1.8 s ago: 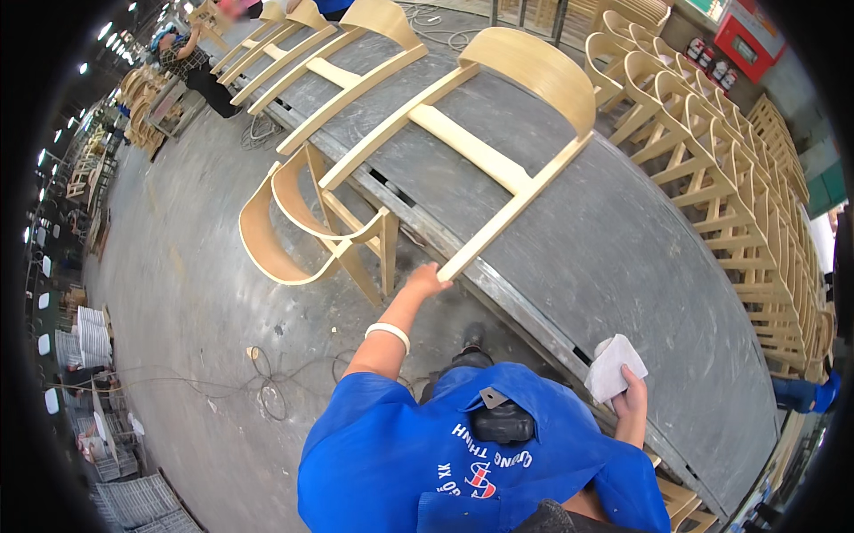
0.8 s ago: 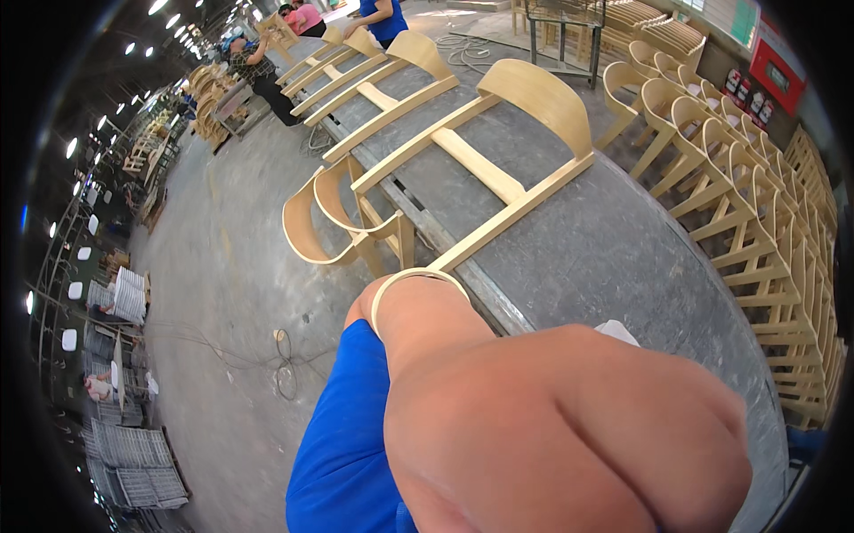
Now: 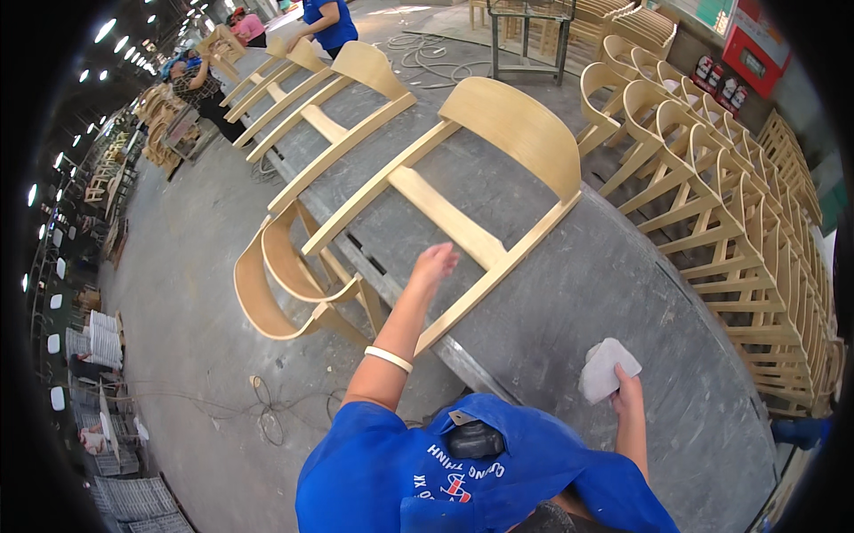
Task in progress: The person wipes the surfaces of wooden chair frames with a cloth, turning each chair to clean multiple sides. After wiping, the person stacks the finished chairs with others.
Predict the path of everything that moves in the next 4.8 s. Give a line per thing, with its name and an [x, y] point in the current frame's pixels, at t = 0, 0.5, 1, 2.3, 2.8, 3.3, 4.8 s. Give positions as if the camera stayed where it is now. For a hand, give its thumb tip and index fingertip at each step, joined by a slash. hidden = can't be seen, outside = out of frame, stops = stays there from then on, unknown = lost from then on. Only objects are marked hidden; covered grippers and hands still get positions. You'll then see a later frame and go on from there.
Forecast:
wooden chair frame: [451, 213] [452, 216] [450, 215] [593, 344] [569, 328] [585, 327] [587, 328]
gray folded cloth: [608, 369] [583, 180] [560, 145] [644, 452] [713, 484] [667, 407] [690, 304]
left hand: [452, 242]/[453, 244] [467, 240]/[461, 244] [473, 239]/[465, 241] [548, 320]/[540, 329] [552, 332]/[541, 317] [565, 355]/[569, 325] [567, 364]/[572, 335]
right hand: [616, 362]/[616, 353] [585, 175]/[590, 169] [558, 132]/[562, 135] [654, 454]/[656, 446] [714, 482]/[720, 476] [645, 407]/[652, 382] [681, 303]/[687, 310]

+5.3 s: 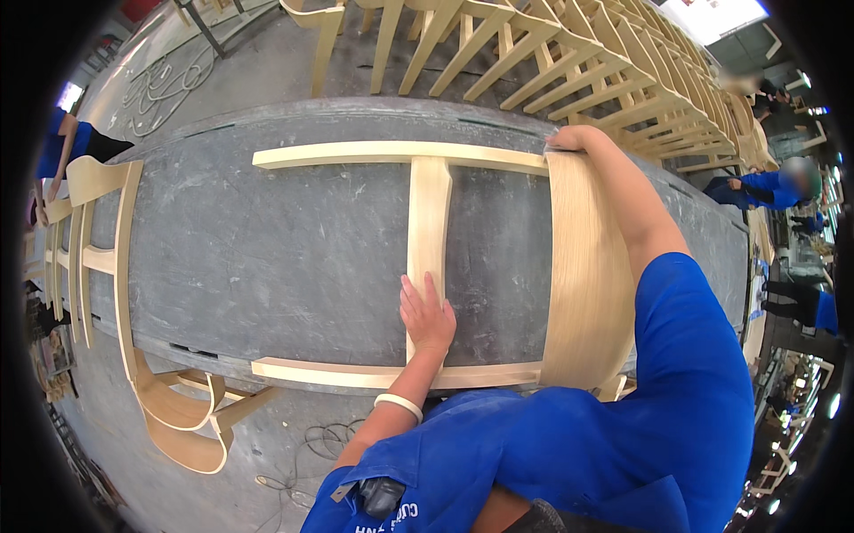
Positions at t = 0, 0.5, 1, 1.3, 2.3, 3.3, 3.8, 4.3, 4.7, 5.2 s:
wooden chair frame: [434, 253] [432, 253] [431, 253] [431, 257] [434, 249] [436, 262] [432, 265] [519, 295] [564, 225] [563, 223]
gray folded cloth: [552, 141] [556, 143] [629, 246] [619, 167] [577, 350] [563, 403] [582, 363] [747, 262] [696, 272] [741, 263]
left hand: [445, 303]/[425, 273] [442, 302]/[423, 272] [441, 301]/[422, 271] [437, 297]/[418, 268] [439, 292]/[423, 263] [431, 351]/[431, 321] [392, 367]/[387, 355] [428, 363]/[375, 351] [467, 195]/[372, 207] [472, 195]/[381, 200]
right hand: [543, 145]/[559, 146] [548, 150]/[559, 149] [593, 256]/[597, 220] [576, 175]/[579, 158] [552, 346]/[555, 320] [558, 407]/[564, 389] [605, 359]/[598, 344] [778, 271]/[771, 243] [666, 280]/[692, 242] [740, 259]/[734, 246]

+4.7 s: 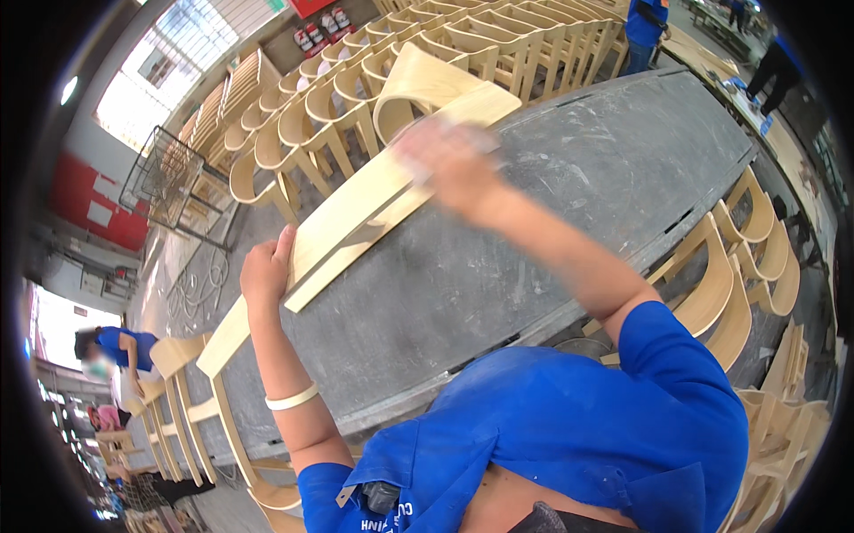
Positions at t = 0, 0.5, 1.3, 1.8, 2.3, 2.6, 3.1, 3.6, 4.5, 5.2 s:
wooden chair frame: [374, 207] [373, 206] [376, 232] [313, 255] [194, 333] [180, 417] [216, 382] [235, 391] [238, 350] [273, 328]
gray folded cloth: [447, 149] [573, 91] [544, 135] [499, 86] [114, 139] [63, 344] [243, 104] [300, 99] [460, 84] [531, 127]
left hand: [291, 228]/[286, 256] [295, 227]/[289, 253] [319, 238]/[313, 268] [244, 290]/[260, 304] [202, 388]/[202, 378] [160, 403]/[117, 423] [193, 477]/[163, 504] [229, 516]/[196, 506] [191, 466]/[172, 416] [191, 483]/[172, 431]
right hand: [429, 175]/[408, 146] [558, 91]/[560, 90] [548, 104]/[529, 104] [503, 59]/[496, 65] [103, 187]/[112, 136] [76, 374]/[66, 324] [254, 80]/[252, 80] [300, 95]/[284, 97] [502, 65]/[463, 41] [514, 110]/[503, 111]

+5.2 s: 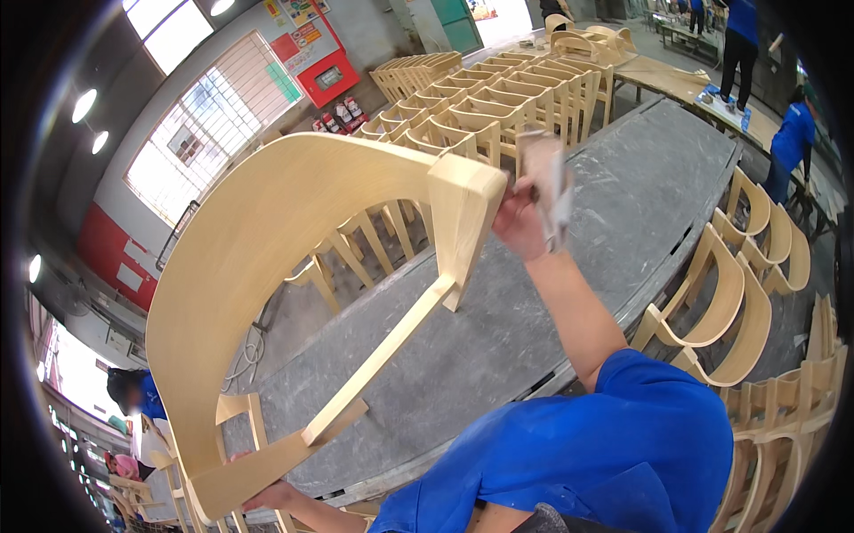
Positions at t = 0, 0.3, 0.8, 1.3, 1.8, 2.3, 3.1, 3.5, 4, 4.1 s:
wooden chair frame: [367, 346] [390, 360] [408, 372] [413, 374] [385, 347] [381, 336] [386, 315] [386, 304] [381, 312] [378, 306]
gray folded cloth: [547, 187] [496, 223] [511, 253] [518, 256] [425, 262] [451, 227] [448, 154] [440, 142] [427, 128] [423, 131]
left hand: [239, 511]/[224, 461] outside/[244, 493] outside/[261, 511] outside/[268, 514] [219, 418]/[170, 384] [233, 129]/[229, 136] [261, 110]/[260, 139] [264, 109]/[262, 134] stops
right hand: [535, 177]/[528, 178] [494, 236]/[466, 236] [513, 254]/[483, 276] [512, 259]/[483, 277] [448, 237]/[418, 241] [475, 213]/[459, 213] [413, 187]/[407, 151] [410, 168]/[411, 133] [405, 154]/[411, 122] [406, 162]/[404, 124]

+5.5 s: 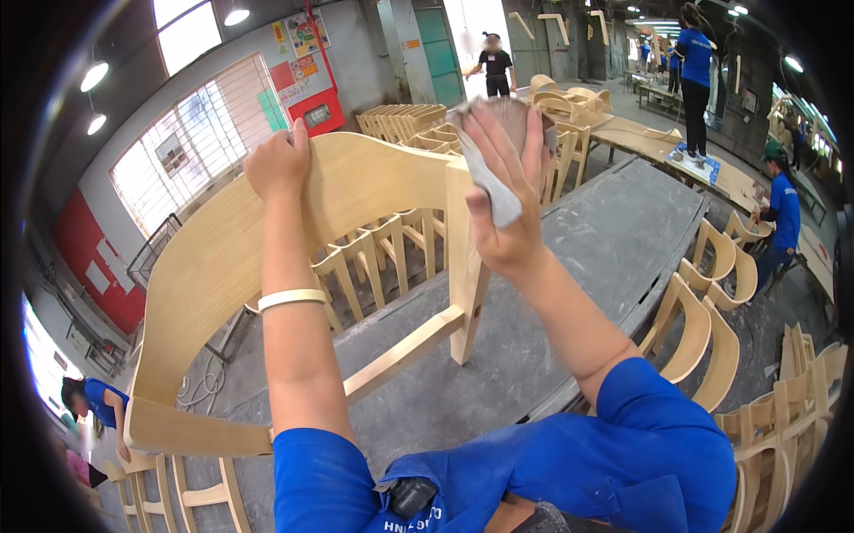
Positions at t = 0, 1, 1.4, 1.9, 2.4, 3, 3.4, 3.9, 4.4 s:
gray folded cloth: [499, 153] [499, 228] [507, 221] [533, 280] [496, 287] [513, 154] [510, 226] [524, 172] [521, 227]
left hand: [301, 123]/[291, 148] [305, 121]/[294, 147] [305, 119]/[295, 144] [304, 120]/[294, 144] [308, 120]/[295, 144] [319, 115]/[305, 137] [328, 112]/[312, 133] [333, 114]/[318, 131] [336, 114]/[319, 131]
right hand: [469, 205]/[474, 145] [476, 226]/[489, 174] [476, 221]/[492, 172] [520, 293]/[528, 256] [483, 303]/[482, 268] [531, 190]/[488, 164] [507, 257]/[472, 225] [511, 225]/[486, 182] [512, 262]/[493, 225]

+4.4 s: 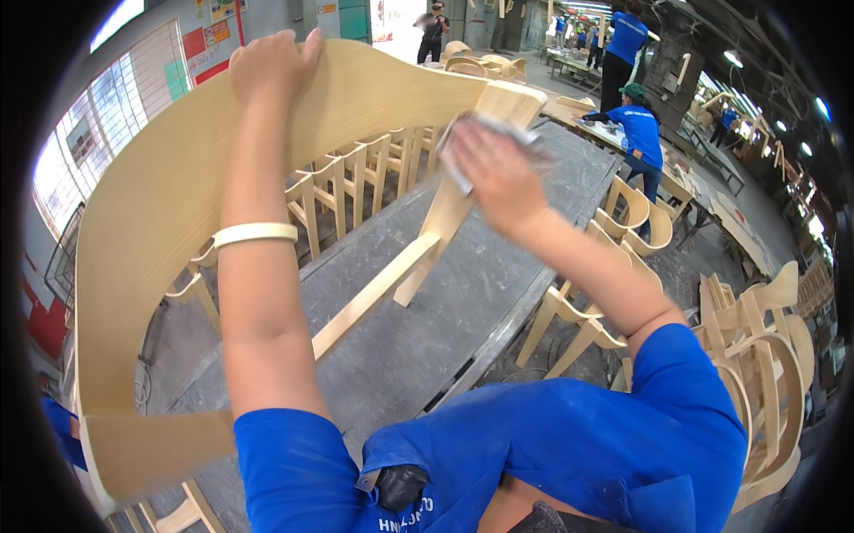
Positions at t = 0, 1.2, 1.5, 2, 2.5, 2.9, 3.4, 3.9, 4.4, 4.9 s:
wooden chair frame: [347, 300] [353, 295] [356, 292] [350, 293] [351, 289] [332, 285] [333, 305] [317, 312] [351, 267] [379, 273]
gray folded cloth: [488, 149] [525, 95] [526, 87] [553, 110] [539, 144] [457, 236] [484, 194] [482, 193] [447, 134] [428, 59]
left hand: [317, 32]/[287, 52] [319, 29]/[290, 59] [314, 27]/[289, 58] [304, 31]/[282, 60] [295, 37]/[272, 67] [275, 45]/[253, 72] [297, 27]/[279, 59] unknown
right hand: [477, 182]/[463, 146] [528, 104]/[511, 90] [532, 100]/[510, 83] [541, 127]/[524, 92] [528, 161]/[524, 114] [447, 251]/[437, 230] [483, 188]/[468, 180] [469, 187]/[458, 176] [432, 128]/[420, 124] [431, 50]/[409, 47]

